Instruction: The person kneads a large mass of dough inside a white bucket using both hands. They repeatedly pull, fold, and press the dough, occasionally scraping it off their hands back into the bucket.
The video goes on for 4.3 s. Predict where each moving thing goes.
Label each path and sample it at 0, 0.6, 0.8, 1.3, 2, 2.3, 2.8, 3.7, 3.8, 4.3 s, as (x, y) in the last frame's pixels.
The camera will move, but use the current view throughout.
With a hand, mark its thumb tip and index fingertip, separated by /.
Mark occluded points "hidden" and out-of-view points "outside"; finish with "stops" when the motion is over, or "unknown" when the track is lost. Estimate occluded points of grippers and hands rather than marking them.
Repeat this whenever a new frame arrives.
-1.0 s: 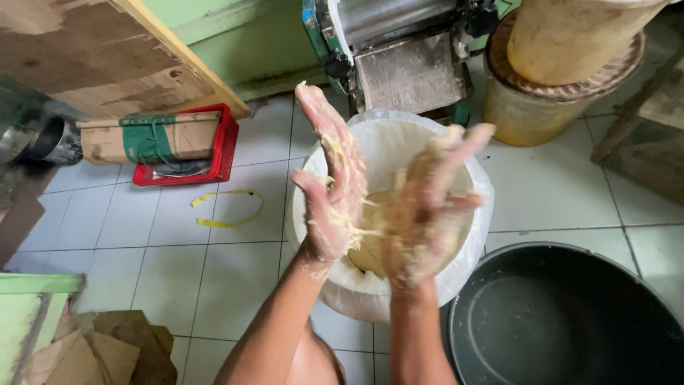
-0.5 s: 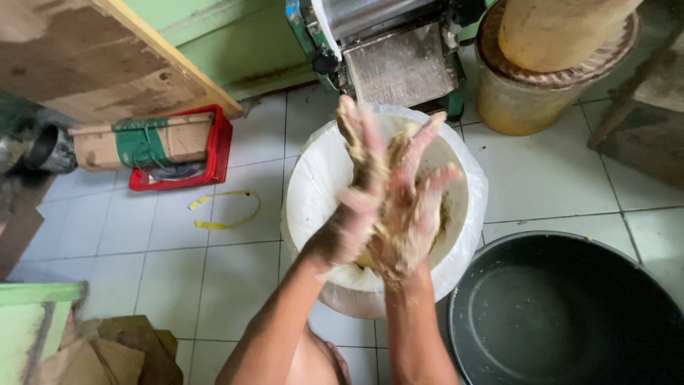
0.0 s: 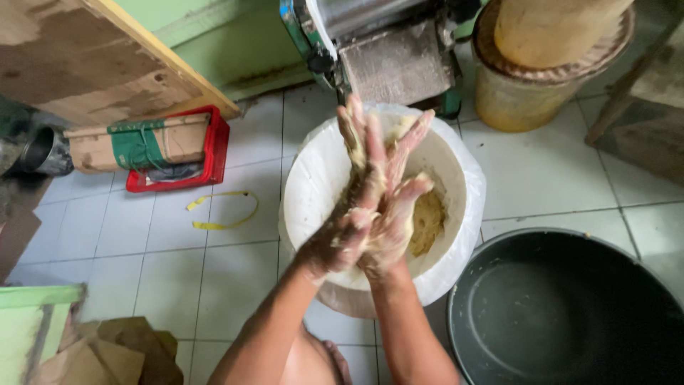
sticky yellow dough: (376, 219) (368, 222) (364, 221) (369, 223) (382, 218) (405, 217) (377, 226) (379, 222) (375, 225) (390, 226)
left hand: (320, 196)/(362, 136) (257, 152)/(315, 93) (263, 156)/(317, 94) (329, 222)/(354, 148) (364, 216)/(389, 158) (356, 223)/(381, 150) (252, 176)/(285, 95) (245, 176)/(269, 94) (248, 171)/(287, 91) (305, 222)/(303, 104)
right hand: (449, 177)/(415, 97) (439, 200)/(423, 139) (447, 202)/(431, 136) (452, 185)/(439, 138) (487, 209)/(467, 147) (488, 169)/(445, 119) (442, 196)/(444, 138) (420, 202)/(429, 149) (416, 201)/(427, 149) (412, 209)/(423, 164)

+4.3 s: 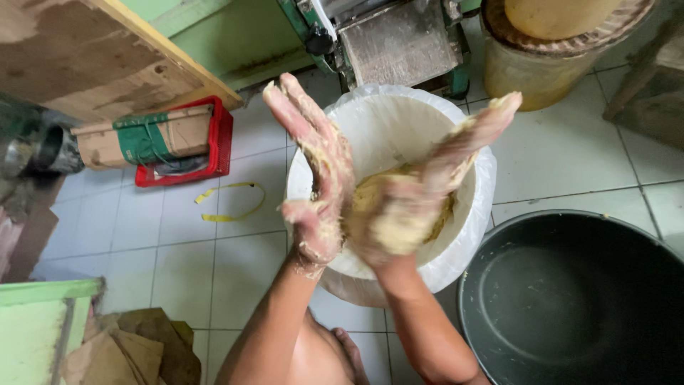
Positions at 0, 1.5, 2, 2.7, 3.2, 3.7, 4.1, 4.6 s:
sticky yellow dough: (387, 221) (398, 226) (390, 218) (380, 222) (370, 207) (388, 216) (383, 207) (360, 210)
left hand: (290, 223)/(289, 95) (312, 187)/(349, 101) (297, 179)/(335, 92) (328, 193)/(342, 103) (296, 199)/(323, 110) (311, 188)/(327, 112) (312, 169)/(324, 93) (298, 161)/(337, 83)
right hand: (412, 201)/(424, 152) (370, 189)/(390, 159) (375, 186)/(392, 145) (416, 173)/(421, 119) (447, 180)/(445, 119) (455, 171)/(421, 100) (463, 157)/(388, 97) (481, 145)/(403, 84)

